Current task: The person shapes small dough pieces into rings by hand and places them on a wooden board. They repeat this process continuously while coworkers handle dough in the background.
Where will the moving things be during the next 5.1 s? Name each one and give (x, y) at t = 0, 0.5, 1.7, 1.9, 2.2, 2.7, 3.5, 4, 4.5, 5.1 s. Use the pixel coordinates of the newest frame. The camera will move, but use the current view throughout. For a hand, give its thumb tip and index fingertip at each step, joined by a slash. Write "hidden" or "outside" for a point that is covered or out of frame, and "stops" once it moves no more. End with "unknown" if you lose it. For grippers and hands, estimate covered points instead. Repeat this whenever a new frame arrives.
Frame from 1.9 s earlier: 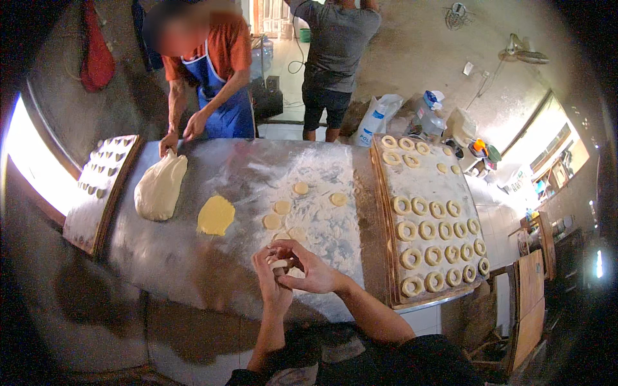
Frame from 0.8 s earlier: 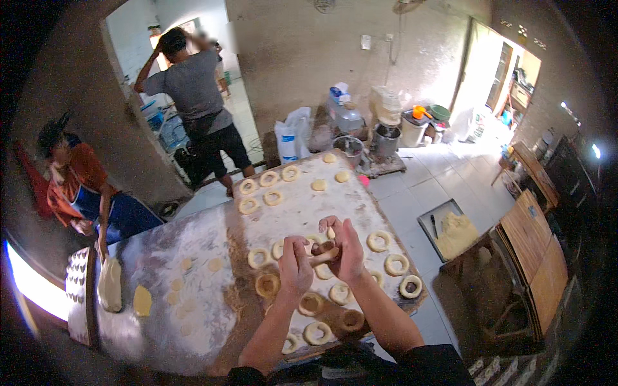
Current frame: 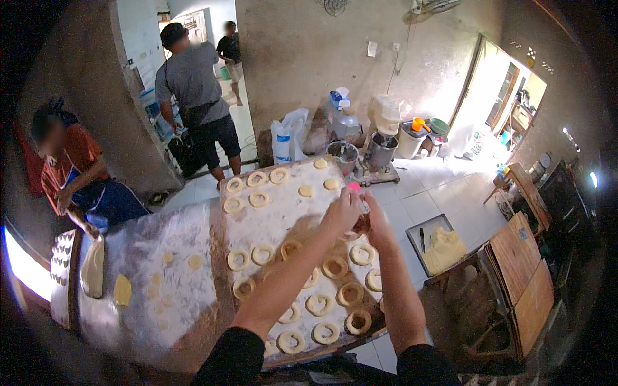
small dough piece: (360, 207) hidden hidden hidden (350, 229) stops
small dough piece: hidden hidden (159, 290) (139, 290) (127, 293) (136, 284) (224, 223) (236, 218) (230, 232) (230, 232)
left hand: (356, 195)/(350, 194) (340, 213)/(330, 198) (166, 300)/(163, 296) (155, 295)/(154, 291) (143, 298)/(134, 287) (150, 282)/(156, 275) (221, 214)/(223, 211) (240, 224)/(228, 208) (168, 281)/(162, 274) (155, 301)/(157, 299)
right hand: (367, 195)/(363, 197) (354, 222)/(367, 203) (170, 289)/(171, 281) (155, 291)/(154, 281) (140, 290)/(138, 279) (144, 281)/(149, 265) (232, 202)/(227, 197) (240, 223)/(252, 198) (193, 284)/(191, 277) (156, 298)/(156, 283)

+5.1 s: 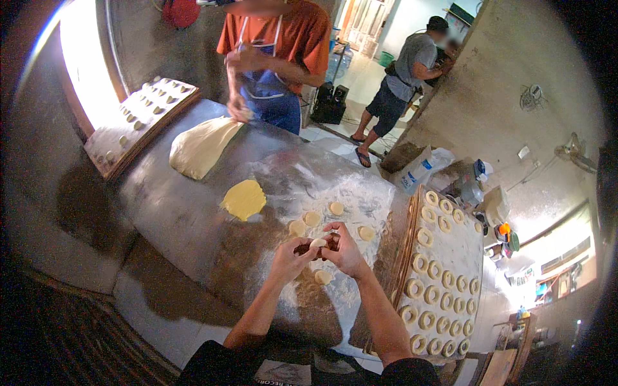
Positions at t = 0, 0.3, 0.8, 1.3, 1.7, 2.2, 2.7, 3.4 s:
small dough piece: (318, 244) (316, 238) (380, 252) (470, 261) (463, 235) (451, 242) (440, 248) (440, 248)
small dough piece: (322, 276) (322, 276) (322, 276) (322, 276) (322, 276) (315, 275) (309, 275) (313, 263)
left hand: (315, 250)/(311, 245) (305, 243)/(306, 224) (366, 246)/(364, 236) (447, 242)/(448, 237) (456, 223)/(448, 219) (430, 236)/(433, 218) (303, 279)/(297, 269) (306, 264)/(304, 252)
right hand: (319, 247)/(326, 231) (315, 236)/(318, 219) (403, 242)/(381, 225) (476, 248)/(463, 232) (460, 226)/(451, 222) (435, 241)/(448, 230) (313, 274)/(315, 265) (310, 259)/(313, 240)

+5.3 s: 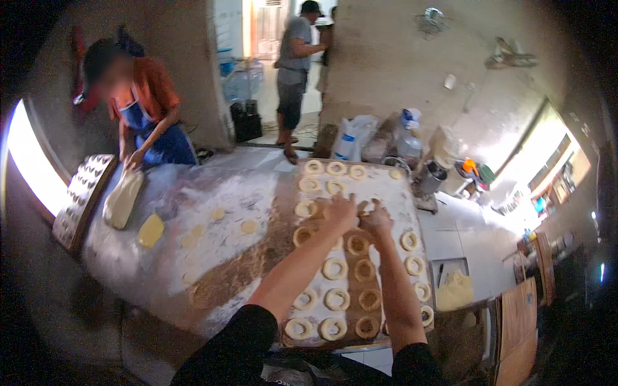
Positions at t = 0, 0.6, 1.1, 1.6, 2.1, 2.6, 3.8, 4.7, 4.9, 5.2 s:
small dough piece: (190, 277) (192, 277) (174, 259) (180, 252) (299, 235) (395, 217) (385, 213) stops
small dough piece: (248, 227) (248, 227) (248, 227) (248, 227) (248, 227) (248, 227) (256, 214) (208, 212) (224, 218) (287, 214)
left hand: (357, 209)/(353, 194) (191, 277)/(189, 272) (181, 268)/(176, 258) (181, 249)/(179, 238) (292, 230)/(293, 224) (383, 202)/(384, 199) (256, 220)/(251, 211) (213, 216)/(202, 199) (212, 219)/(214, 205) (279, 209)/(286, 206)
right hand: (362, 216)/(379, 201) (197, 272)/(198, 265) (183, 256)/(185, 240) (191, 241)/(195, 229) (313, 222)/(303, 208) (409, 201)/(394, 190) (266, 216)/(264, 209) (215, 215)/(222, 200) (240, 204)/(240, 198) (300, 205)/(293, 197)

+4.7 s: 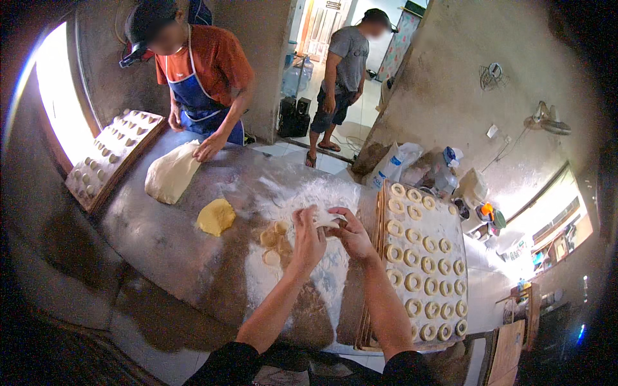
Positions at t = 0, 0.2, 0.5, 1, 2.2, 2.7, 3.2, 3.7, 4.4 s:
small dough piece: (326, 221) (345, 231) (399, 236) (470, 249) (459, 250) stops
small dough piece: (271, 258) (271, 258) (271, 258) (271, 258) (271, 258) (260, 263) (282, 240) (385, 233) (455, 207)
left hand: (320, 224)/(318, 206) (328, 229)/(329, 215) (386, 229)/(388, 227) (464, 233)/(462, 227) (423, 237)/(420, 225) (264, 267)/(254, 260) (271, 243)/(268, 232) (367, 235)/(367, 228) (440, 195)/(437, 199)
right hand: (337, 226)/(332, 210) (363, 220)/(353, 212) (416, 231)/(402, 222) (484, 239)/(475, 232) (428, 233)/(431, 223) (262, 256)/(266, 250) (278, 238)/(283, 218) (387, 230)/(375, 219) (460, 199)/(450, 192)

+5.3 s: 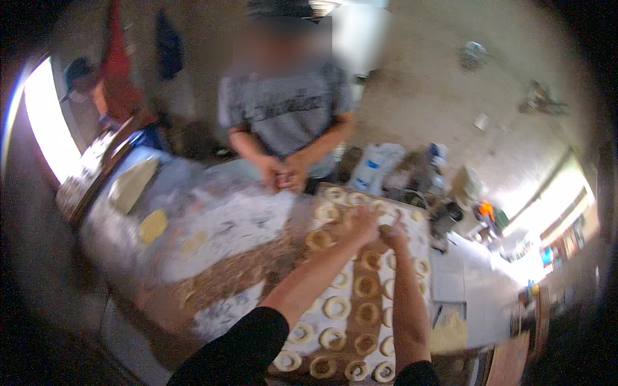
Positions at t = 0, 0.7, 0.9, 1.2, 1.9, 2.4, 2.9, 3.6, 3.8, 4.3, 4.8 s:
small dough piece: (200, 237) (199, 236) (195, 225) (193, 223) (368, 227) (416, 230) (399, 232) stops
small dough piece: (189, 247) (189, 247) (189, 247) (189, 247) (189, 247) (189, 247) (189, 247) (191, 248) (181, 245) (173, 233) (338, 226)
left hand: (373, 226)/(374, 206) (201, 245)/(199, 242) (197, 233)/(197, 226) (193, 225)/(189, 211) (360, 218)/(365, 221) (412, 220)/(412, 219) (393, 210)/(387, 195) (190, 259)/(184, 253) (182, 250)/(182, 248) (182, 231)/(178, 219) (322, 220)/(323, 212)
right hand: (375, 224)/(398, 205) (204, 235)/(209, 228) (200, 230)/(203, 217) (194, 221)/(200, 204) (398, 223)/(376, 215) (434, 219)/(423, 214) (421, 215)/(435, 211) (196, 243)/(204, 236) (190, 246)/(194, 237) (183, 227)/(186, 219) (340, 209)/(323, 203)

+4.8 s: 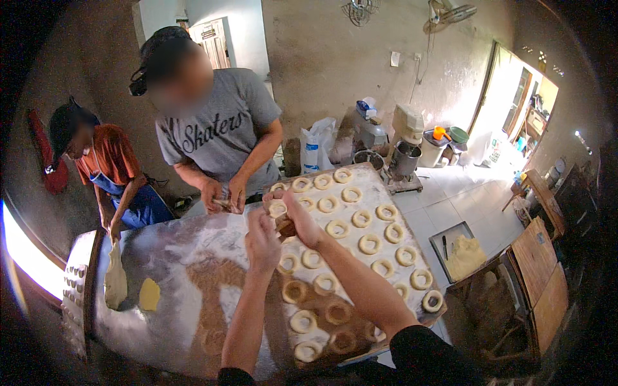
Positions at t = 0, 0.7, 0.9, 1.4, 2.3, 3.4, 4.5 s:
small dough piece: (281, 235) (281, 235) (281, 235) (281, 235) (281, 235) (281, 235) (267, 250)
small dough piece: (361, 219) (361, 219) (361, 219) (361, 219) (361, 219) (361, 219) (353, 194)
small dough piece: (386, 212) (386, 212) (386, 212) (386, 212) (386, 212) (386, 212) (377, 179)
small dough piece: (328, 204) (328, 204) (328, 204) (328, 204) (328, 204) (328, 204) (310, 191)
small dough piece: (351, 194) (351, 194) (351, 194) (351, 194) (351, 194) (351, 194) (331, 173)
small dough piece: (279, 216) (384, 173) (379, 170) (377, 178) (374, 194) (374, 194) (359, 163)
floured wooden board: (343, 251) (343, 251) (343, 251) (343, 251) (343, 251) (341, 255) (355, 250)
left hand: (267, 218)/(266, 211) (375, 167)/(374, 168) (369, 166)/(357, 163) (367, 196)/(354, 177) (270, 354)/(258, 348) (282, 332)/(276, 328) outside/(346, 362)
right hand: (275, 201)/(263, 204) (388, 158)/(375, 161) (376, 166)/(374, 165) (375, 195)/(382, 176) (457, 276)/(451, 282) (435, 278)/(434, 277) (451, 219)/(435, 229)

